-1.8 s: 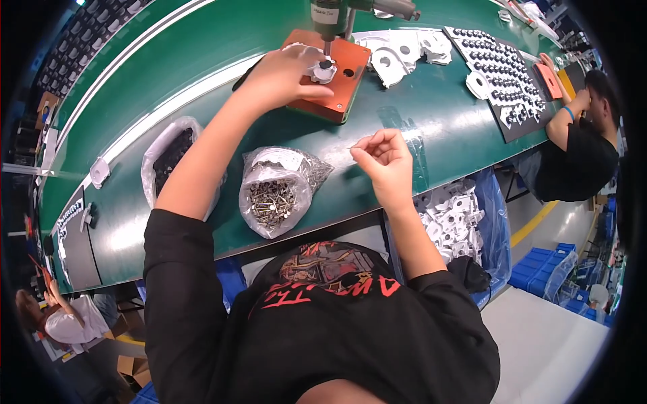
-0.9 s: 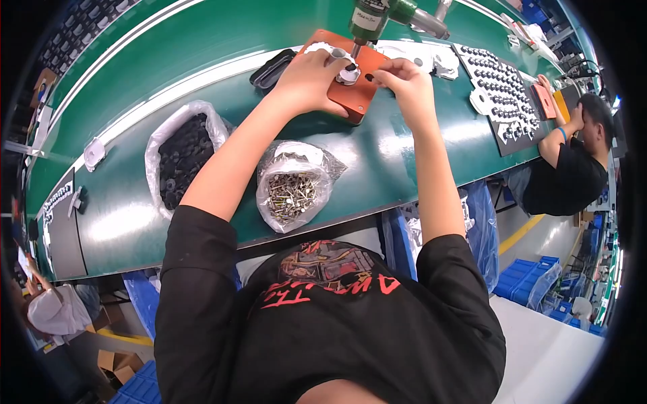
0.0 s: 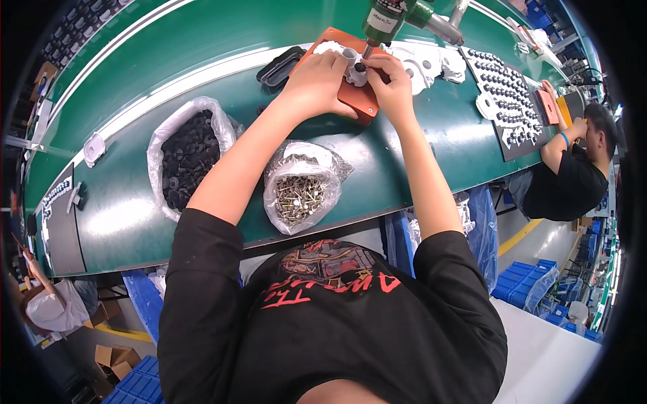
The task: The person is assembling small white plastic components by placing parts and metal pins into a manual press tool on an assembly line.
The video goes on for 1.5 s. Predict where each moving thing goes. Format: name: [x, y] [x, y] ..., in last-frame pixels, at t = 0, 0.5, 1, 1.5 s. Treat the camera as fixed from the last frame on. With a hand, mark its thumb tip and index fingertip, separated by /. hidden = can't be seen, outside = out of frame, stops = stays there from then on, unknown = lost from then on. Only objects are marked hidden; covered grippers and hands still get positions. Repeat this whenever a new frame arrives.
metal press lever: [459, 12] [459, 12] [459, 12] outside
right hand: [369, 69]/[367, 60] [370, 78]/[362, 64] [421, 65]/[424, 53] outside

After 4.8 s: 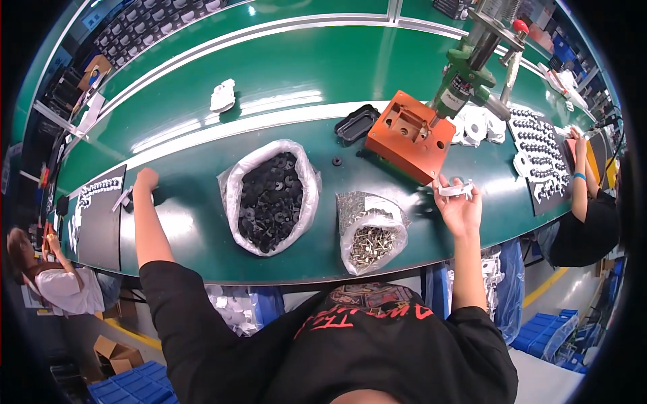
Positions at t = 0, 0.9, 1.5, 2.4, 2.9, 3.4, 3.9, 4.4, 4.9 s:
white plastic housing with tube: hidden [312, 197] [374, 237] [401, 211] [359, 198] [374, 147] [413, 128] [420, 121] [414, 123]
white plastic cover with hole: [456, 190] [390, 216] [380, 212] [405, 206] [353, 192] [363, 140] hidden hidden hidden
left hand: [152, 174]/[149, 169] [284, 187]/[274, 183] [375, 228]/[373, 226] [387, 273]/[375, 216] [350, 229]/[336, 206] [359, 172]/[358, 158] [396, 134]/[397, 130] [405, 123]/[405, 121] [400, 129]/[405, 124]
right hand: [469, 180]/[454, 179] [417, 232]/[419, 185] [400, 224]/[393, 191] [424, 195]/[380, 195] [404, 214]/[372, 212] [378, 249]/[383, 241] [375, 249]/[378, 243] [374, 252]/[373, 244] [371, 251]/[372, 248]

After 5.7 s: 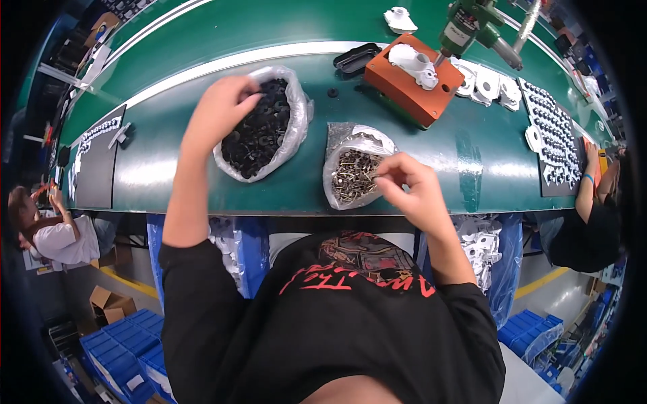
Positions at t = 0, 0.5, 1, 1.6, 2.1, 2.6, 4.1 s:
small metal pin: [375, 179] [409, 168] [427, 172] [450, 192] [442, 183] [456, 129] hidden
black plastic washer: hidden hidden [248, 100] [363, 75] [429, 72] [433, 74] [433, 74]
left hand: [260, 96]/[258, 86] [235, 123]/[230, 111] [243, 90]/[239, 91] [422, 50]/[420, 51] [419, 60]/[415, 54] [422, 74]/[416, 49] [414, 116]/[415, 66]
right hand: [379, 181]/[380, 173] [419, 170]/[423, 169] [435, 169]/[435, 166] [454, 190]/[458, 186] [446, 181]/[449, 177] [455, 132]/[456, 129] [439, 88]/[432, 71]

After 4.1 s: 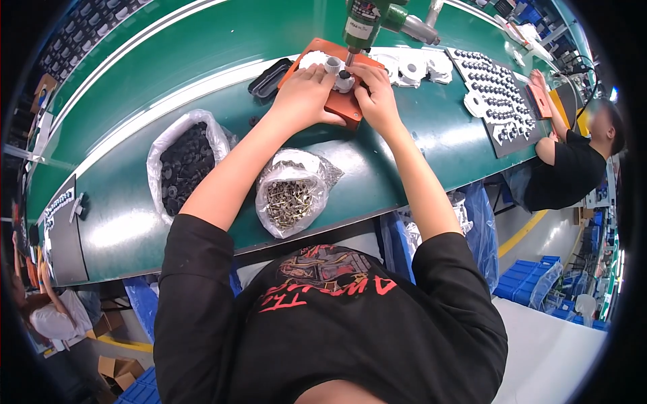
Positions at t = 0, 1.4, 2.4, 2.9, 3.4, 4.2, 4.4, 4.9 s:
white plastic housing with tube: [330, 71] [333, 70] [325, 65] [214, 37] stops
white plastic cover with hole: [411, 68] [411, 68] [409, 66] [392, 86] [403, 115] [355, 126] [336, 174] [333, 196]
white plastic housing with tube: hidden hidden hidden hidden [103, 217] [224, 146] [306, 167] [323, 185]
metal press lever: [435, 10] [448, 39] outside stops
left hand: [340, 121]/[330, 70] [338, 124]/[326, 80] [333, 65]/[329, 42] [205, 64]/[187, 58] [72, 233]/[66, 227] [216, 149]/[212, 95] [324, 180]/[300, 124] [327, 188]/[316, 161]
right hand: [359, 86]/[349, 70] [368, 108]/[360, 122] [408, 74]/[409, 52] [390, 96]/[393, 73] [388, 121]/[387, 97] [382, 93]/[343, 94] [329, 118]/[295, 128] [324, 130]/[291, 142]

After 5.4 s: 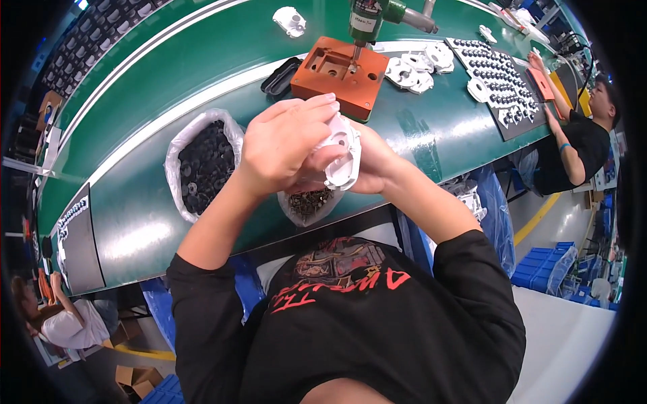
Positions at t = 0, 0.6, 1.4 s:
white plastic cover with hole: [350, 157] [338, 140] hidden
white plastic housing with tube: [340, 151] [332, 121] [349, 62]
left hand: [344, 151]/[327, 130] [343, 168]/[308, 117] [330, 70]/[331, 65]
right hand: [330, 109]/[295, 125] [340, 91]/[305, 98] [323, 185]/[317, 172]

